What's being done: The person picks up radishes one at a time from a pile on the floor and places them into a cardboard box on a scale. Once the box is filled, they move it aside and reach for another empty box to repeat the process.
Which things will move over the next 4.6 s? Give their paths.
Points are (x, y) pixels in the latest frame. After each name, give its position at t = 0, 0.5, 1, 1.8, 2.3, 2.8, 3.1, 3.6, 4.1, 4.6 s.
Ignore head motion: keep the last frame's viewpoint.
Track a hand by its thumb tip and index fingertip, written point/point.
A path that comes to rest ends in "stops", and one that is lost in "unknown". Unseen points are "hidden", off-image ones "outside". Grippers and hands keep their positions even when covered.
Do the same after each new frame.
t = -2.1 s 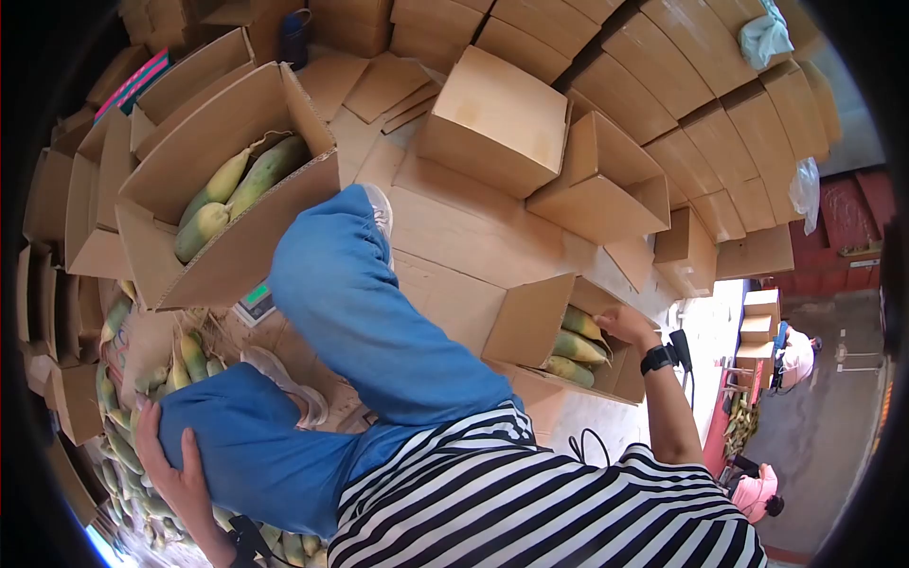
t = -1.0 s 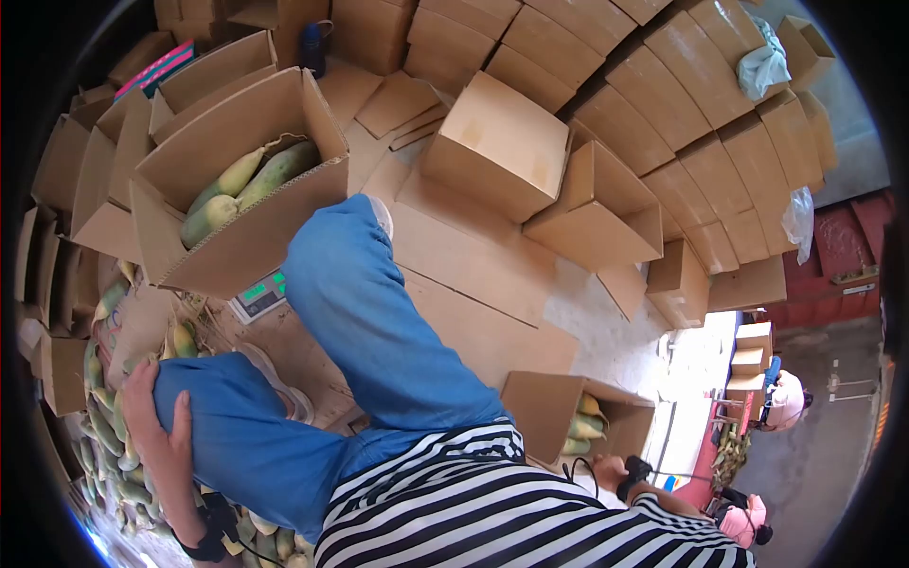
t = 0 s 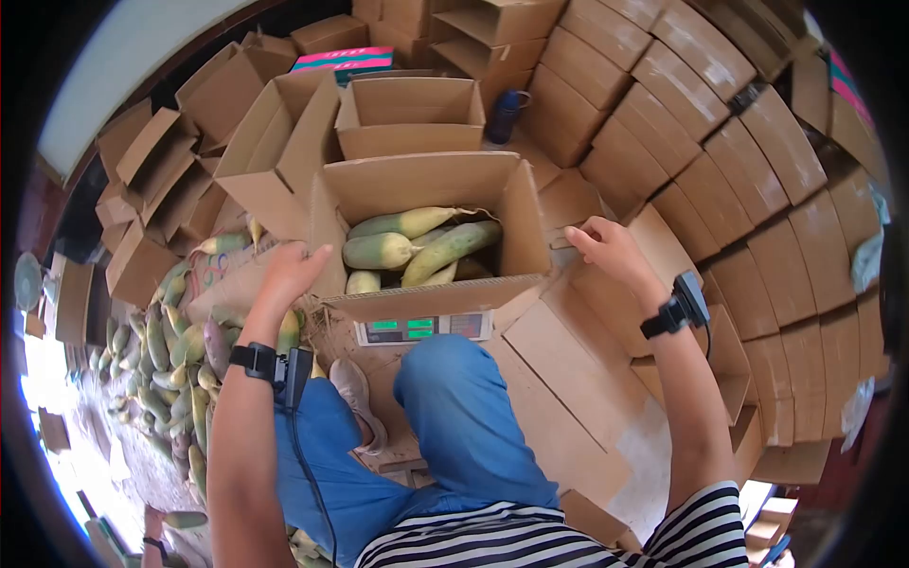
cardboard box of radishes: (423, 239) (432, 240) (612, 348) (626, 481) (612, 462) stops
open cardboard box: (632, 284) (632, 284) (632, 284) (632, 284) (648, 281) (641, 297) (618, 331) (608, 283) (435, 218) (432, 228)
left hand: (323, 254)/(307, 263) (333, 254)/(321, 257) (532, 343)/(512, 343) (565, 415)/(559, 392) (269, 401)/(263, 388) (274, 394)/(263, 384) (276, 394)/(263, 382) (268, 409)/(252, 397) (258, 417)/(243, 409) (260, 418)/(242, 407)
right hand: (571, 236)/(583, 247) (533, 224)/(551, 229) (696, 385)/(694, 389) (699, 484)/(701, 487) (655, 335)/(662, 319) (622, 358)/(630, 345) (633, 358)/(656, 327) (626, 338)/(632, 333) (419, 278)/(419, 264) (321, 299)/(272, 240)

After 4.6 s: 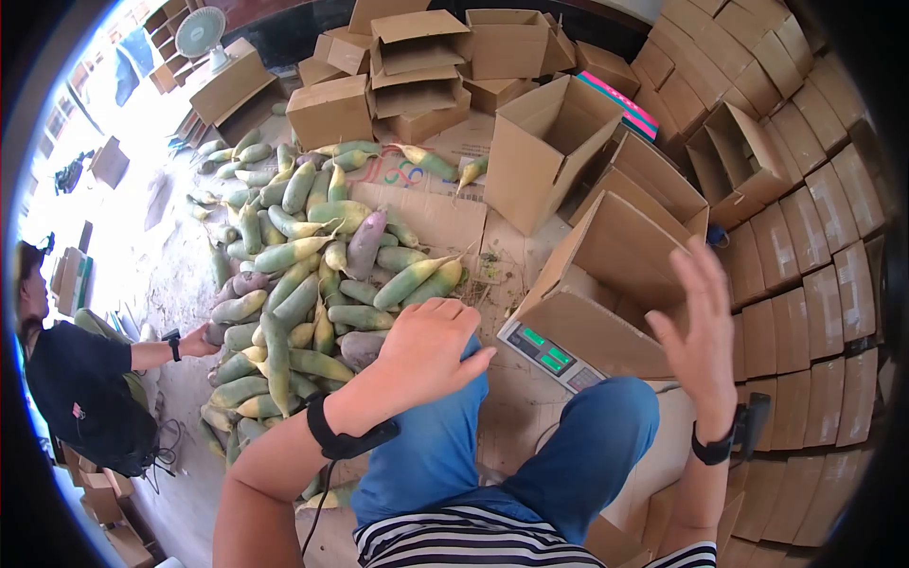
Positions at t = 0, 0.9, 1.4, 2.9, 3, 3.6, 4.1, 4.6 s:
thick green radish: hidden hidden hidden (361, 421) (351, 423) (580, 385) (670, 270) (611, 326)

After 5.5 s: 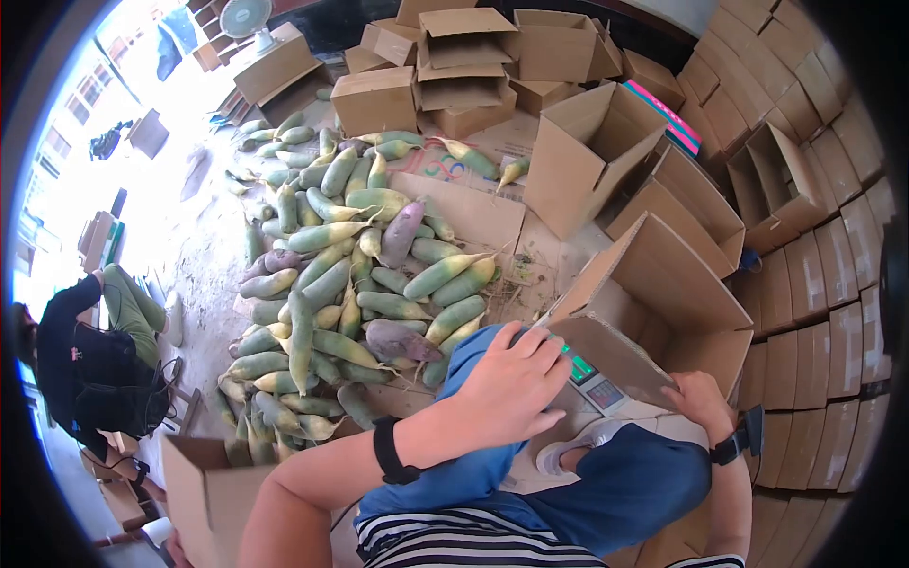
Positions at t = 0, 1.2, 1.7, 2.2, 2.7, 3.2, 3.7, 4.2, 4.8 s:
dark purple radish: (401, 342) (411, 349) (441, 270) (651, 306) (632, 338) stops
green and yellow radish: hidden hidden hidden hidden hidden hidden hidden (369, 357) (474, 286)
left hand: (554, 413)/(562, 364) (407, 346)/(411, 326) (470, 293)/(450, 247) (586, 399)/(591, 326) (568, 394)/(575, 349) (573, 398)/(581, 356) (360, 313)/(353, 311) (391, 373)/(372, 361) (589, 348)/(561, 260)
right hand: (665, 392)/(671, 387) (598, 397)/(596, 375) (615, 381)/(625, 342) (689, 360)/(712, 300) (655, 360)/(669, 331) (699, 329)/(704, 291) (644, 350)/(647, 323) (626, 357)/(629, 332) (656, 352)/(697, 309)

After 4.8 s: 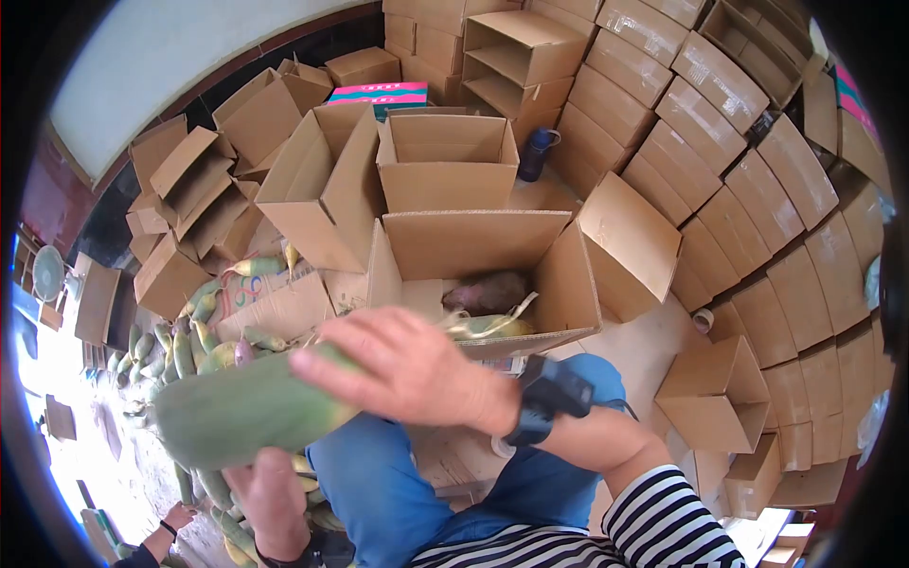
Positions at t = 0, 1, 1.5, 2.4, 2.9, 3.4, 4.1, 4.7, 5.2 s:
empty cardboard box: (625, 244) (625, 244) (625, 239) (628, 259) (648, 255) (646, 239) stops
green and yellow radish: (263, 405) (450, 280) stops
green and yellow radish: hidden hidden hidden hidden hidden (259, 523) (259, 523) (290, 509) (244, 429)
left hand: (247, 448)/(219, 388) (369, 440)/(348, 402) (375, 425)/(354, 387) (393, 413)/(373, 378) (378, 430)/(353, 395) (409, 450)/(384, 408) (309, 530)/(290, 525) (303, 519)/(276, 512) (304, 448)/(216, 389)
right hand: (355, 382)/(304, 348) (574, 222)/(567, 209) (637, 279)/(638, 270) (671, 253)/(676, 240) (673, 273)/(672, 261) (493, 355)/(450, 341) (385, 439)/(353, 398) (367, 438)/(347, 392) (355, 435)/(320, 333)

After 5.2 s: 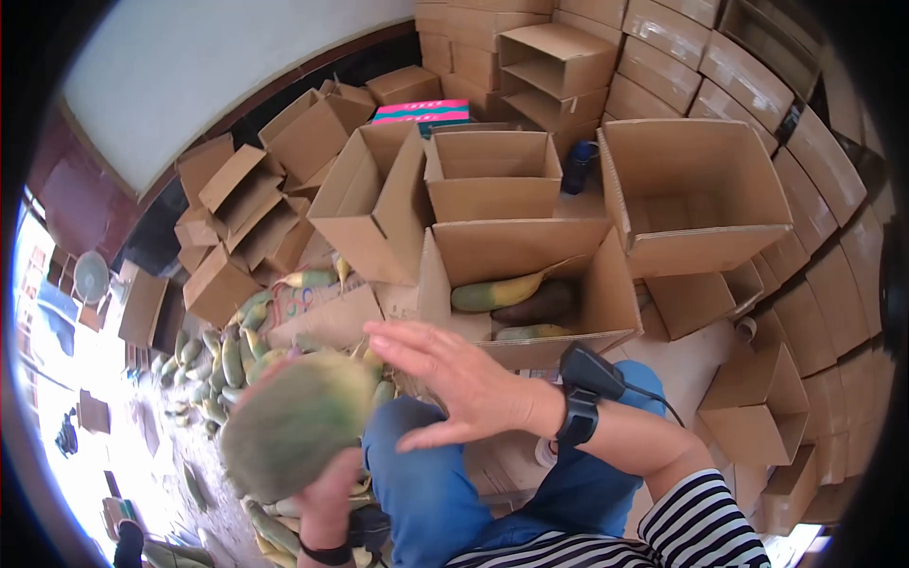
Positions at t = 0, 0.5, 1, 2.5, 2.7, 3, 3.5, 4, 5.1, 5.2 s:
empty cardboard box: (692, 195) (692, 195) (691, 198) (470, 108) stops
green and yellow radish: (295, 423) (478, 298) (473, 324) stops
green and yellow radish: (328, 472) (328, 472) (328, 472) (328, 472) (328, 472) (328, 472) (328, 472) (336, 460) (532, 297) (533, 303)
left hand: (356, 438)/(274, 383) (439, 452)/(411, 411) (410, 458)/(379, 419) (395, 449)/(368, 408) (399, 448)/(370, 414) (404, 451)/(376, 419) (348, 463)/(329, 446) (338, 485)/(315, 466) (395, 454)/(368, 420) (394, 453)/(369, 419)
right hand: (404, 429)/(379, 332) (497, 325)/(500, 272) (697, 240)/(692, 214) (500, 196)/(500, 176) (493, 199)/(489, 181) (457, 309)/(434, 281) (450, 393)/(431, 377) (435, 397)/(418, 381) (526, 313)/(527, 280) (530, 322)/(529, 289)

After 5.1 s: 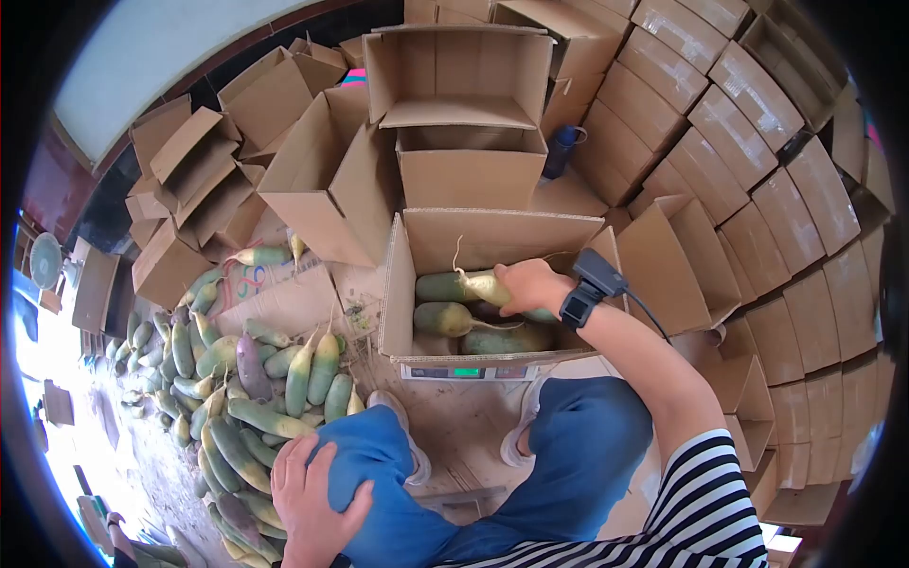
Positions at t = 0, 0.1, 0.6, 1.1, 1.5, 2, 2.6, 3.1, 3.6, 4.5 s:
green and yellow radish: (265, 511) (265, 511) (265, 511) (265, 511) (261, 511) (261, 516) (498, 294) (467, 289) stops
left hand: (363, 487)/(331, 451) (362, 485)/(332, 451) (372, 481)/(337, 444) (389, 526)/(364, 478) (285, 508)/(266, 516) (251, 518)/(264, 513) (436, 509)/(374, 444) (366, 490)/(329, 452) (368, 489)/(331, 452) (322, 480)/(314, 457)
right hand: (502, 313)/(505, 276) (505, 322)/(505, 285) (478, 297)/(480, 265) (436, 453)/(401, 410) (458, 440)/(430, 415) (437, 439)/(413, 414) (477, 382)/(469, 315) (505, 307)/(493, 268) (522, 283)/(511, 257) (493, 365)/(490, 340)

